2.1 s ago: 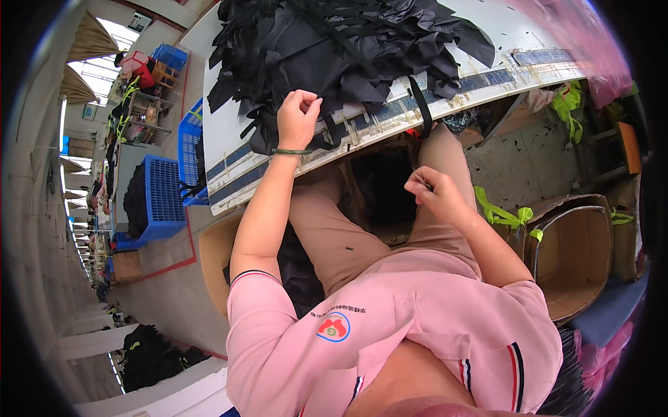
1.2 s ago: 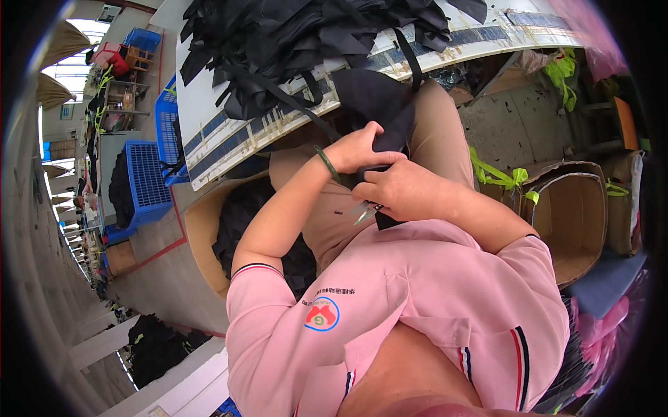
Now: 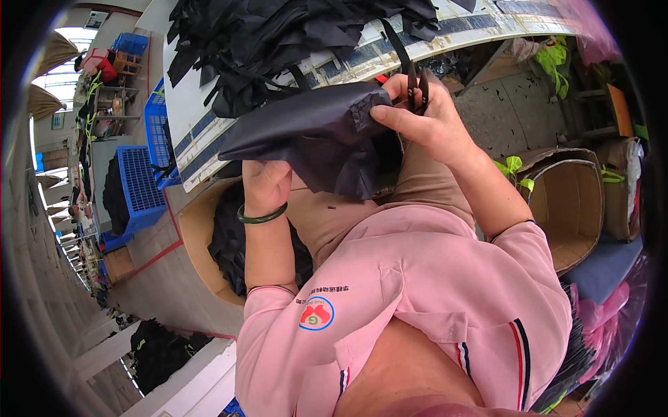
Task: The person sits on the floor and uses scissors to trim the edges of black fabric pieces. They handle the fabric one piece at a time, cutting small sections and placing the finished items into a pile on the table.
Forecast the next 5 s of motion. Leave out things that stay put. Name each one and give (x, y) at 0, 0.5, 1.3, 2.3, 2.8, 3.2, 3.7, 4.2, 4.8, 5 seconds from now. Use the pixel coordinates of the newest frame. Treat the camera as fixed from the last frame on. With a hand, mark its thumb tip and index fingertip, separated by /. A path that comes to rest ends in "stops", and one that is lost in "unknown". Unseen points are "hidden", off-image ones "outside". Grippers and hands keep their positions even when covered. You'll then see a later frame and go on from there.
small thread-snip scissors: (417, 89) (410, 109) (437, 151) (402, 135) (399, 107) (391, 92) (377, 106) (370, 126) (358, 132) (360, 128)
black fabric piece with strap: (318, 133) (323, 113) (361, 194) (358, 183) (363, 154) (363, 154) (368, 160) (343, 131) stops
left hand: (266, 160)/(276, 117) (315, 160)/(287, 123) (369, 182)/(363, 163) (354, 153)/(372, 145) (357, 147)/(349, 124) (351, 142)/(343, 130) (356, 152)/(348, 141) (335, 126)/(326, 117) (346, 137)/(335, 130) (346, 137)/(335, 131)
right hand: (376, 115)/(389, 111) (364, 132)/(379, 127) (380, 157)/(385, 149) (364, 164)/(366, 160) (363, 120)/(368, 117) (357, 118)/(358, 115) (362, 132)/(364, 134) (366, 141)/(379, 154) (351, 149)/(373, 151) (353, 147)/(374, 153)

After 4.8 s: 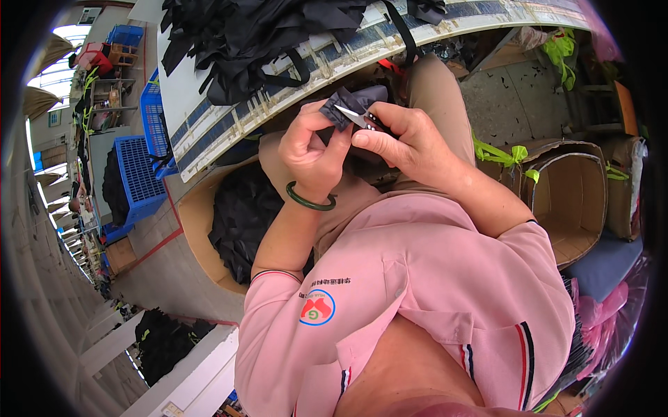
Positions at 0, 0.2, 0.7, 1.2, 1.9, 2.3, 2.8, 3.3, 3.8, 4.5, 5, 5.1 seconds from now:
small thread-snip scissors: (361, 120) (364, 116) (371, 113) (379, 128) (386, 136) (381, 158) (382, 166) (387, 130) (380, 127) (379, 134) (398, 118) (393, 116)
black fabric piece with strap: (350, 113) (350, 117) (356, 134) (353, 155) (357, 161) (345, 190) (347, 196) (358, 146) (359, 145) (361, 145) (279, 190) (282, 185)
left hand: (348, 125)/(337, 118) (349, 125)/(336, 119) (352, 132)/(342, 121) (348, 149)/(347, 135) (352, 163)/(354, 151) (341, 174)/(354, 169) (349, 182)/(361, 177) (356, 134)/(359, 125) (357, 134)/(355, 121) (362, 137)/(360, 124) (273, 252)/(272, 243) (279, 233)/(278, 221)
right hand: (354, 139)/(377, 140) (356, 136)/(378, 142) (361, 134)/(383, 142) (379, 156)/(404, 140) (387, 163)/(408, 150) (391, 186)/(411, 159) (388, 188)/(412, 163) (384, 157)/(408, 139) (378, 154)/(403, 139) (378, 156)/(405, 138) (393, 135)/(415, 125) (387, 135)/(405, 122)

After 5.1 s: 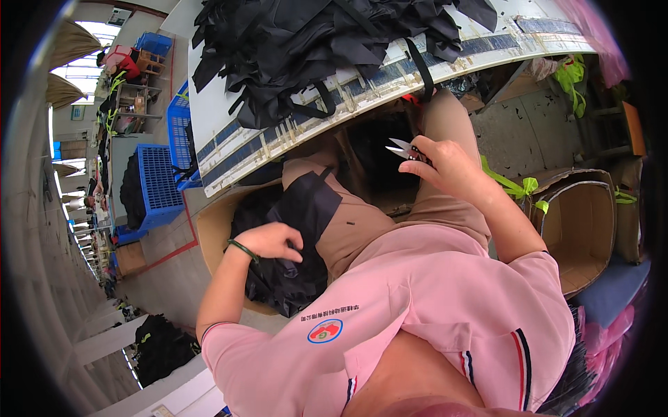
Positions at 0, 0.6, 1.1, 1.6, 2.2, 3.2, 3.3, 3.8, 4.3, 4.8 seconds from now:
small thread-snip scissors: (409, 151) (410, 154) (418, 125) (392, 97) (434, 97) (391, 189) (415, 155) (435, 154) (486, 101) (433, 100)
black fabric piece with strap: (304, 211) (308, 211) (308, 211) (308, 211) (288, 248) hidden hidden hidden hidden hidden
black fabric piece with strap: hidden (321, 30) (324, 30) (392, 140) (407, 146) (356, 140) (335, 124) (348, 121) (411, 153) (372, 131)
left hand: (297, 255)/(297, 244) (285, 42)/(281, 45) (317, 45)/(304, 45) (407, 186)/(403, 178) (293, 251)/(288, 245) (353, 136)/(354, 124) (341, 129)/(337, 119) (364, 173)/(354, 133) (419, 199)/(418, 146) (359, 136)/(352, 115)
right hand: (403, 169)/(420, 157) (406, 168)/(416, 157) (413, 134)/(414, 136) (376, 113)/(382, 100) (405, 117)/(399, 94) (392, 177)/(368, 155) (388, 161)/(382, 131) (406, 152)/(389, 126) (464, 96)/(442, 97) (412, 103)/(407, 108)

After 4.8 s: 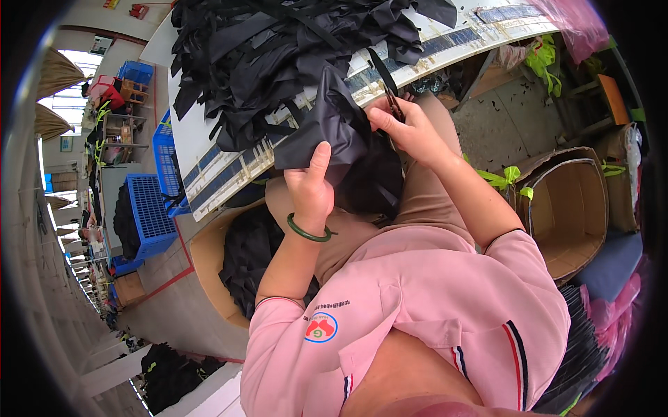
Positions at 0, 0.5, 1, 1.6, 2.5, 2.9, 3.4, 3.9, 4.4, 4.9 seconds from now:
small thread-snip scissors: (394, 104) (388, 102) (394, 103) (397, 116) (394, 142) (381, 152) (374, 127) (371, 128) (377, 124) (349, 164)
black fabric piece with strap: (339, 141) (315, 149) (313, 154) (328, 155) (340, 182) (358, 195) (354, 161) (352, 171) (338, 160) (333, 149)
left hand: (324, 147)/(316, 128) (297, 161)/(294, 146) (292, 167)/(287, 151) (319, 160)/(292, 138) (333, 182)/(331, 171) (376, 174)/(378, 163) (357, 173)/(347, 162) (346, 166)/(338, 164) (331, 164)/(325, 156) (332, 161)/(323, 158)
right hand: (372, 110)/(370, 115) (364, 122)/(364, 119) (367, 133)/(370, 122) (362, 138)/(367, 134) (370, 166)/(370, 155) (356, 175)/(357, 173) (351, 152)/(357, 149) (353, 151)/(352, 154) (362, 143)/(370, 144) (344, 182)/(362, 190)

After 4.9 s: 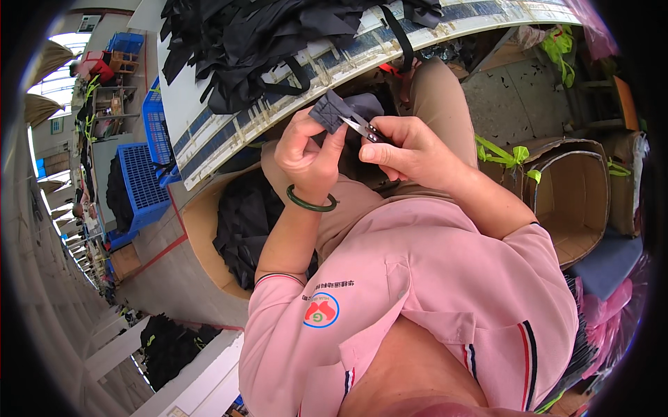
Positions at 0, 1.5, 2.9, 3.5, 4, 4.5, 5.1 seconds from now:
small thread-snip scissors: (364, 129) (380, 129) (388, 133) stops
black fabric piece with strap: (344, 112) (357, 130) (369, 143) stops
left hand: (342, 126)/(332, 121) (358, 141)/(352, 131) (358, 149)/(358, 140) (365, 152)/(362, 138) stops
right hand: (359, 151)/(377, 160) (375, 153)/(399, 158) (387, 159)/(409, 140) (394, 157)/(410, 134) (392, 157)/(408, 133) (391, 152)/(413, 132) (392, 151)/(415, 135)

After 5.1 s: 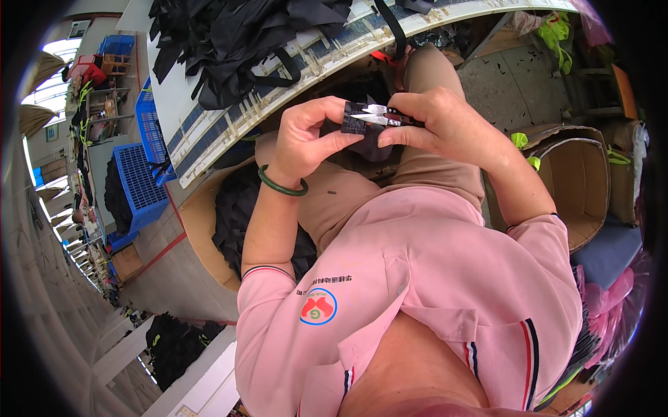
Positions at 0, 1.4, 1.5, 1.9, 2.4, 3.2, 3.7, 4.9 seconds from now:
small thread-snip scissors: (382, 117) (382, 121) (382, 121) (385, 123) (394, 133) (382, 155) (381, 162) (375, 119)
black fabric piece with strap: (363, 130) (371, 138) (371, 138) (372, 140) (364, 170) (356, 194) (359, 197) (365, 127)
left hand: (358, 139)/(355, 126) (363, 151)/(361, 137) (364, 151)/(363, 137) (367, 153)/(365, 138) (350, 165)/(357, 154) (345, 178)/(357, 171) (351, 184)/(365, 178) (360, 129)/(357, 120)
right hand: (385, 140)/(409, 122) (385, 146)/(411, 128) (385, 147)/(411, 130) (386, 148)/(411, 133) (399, 164)/(415, 141) (390, 182)/(413, 153) (392, 186)/(411, 156) (376, 148)/(401, 124)

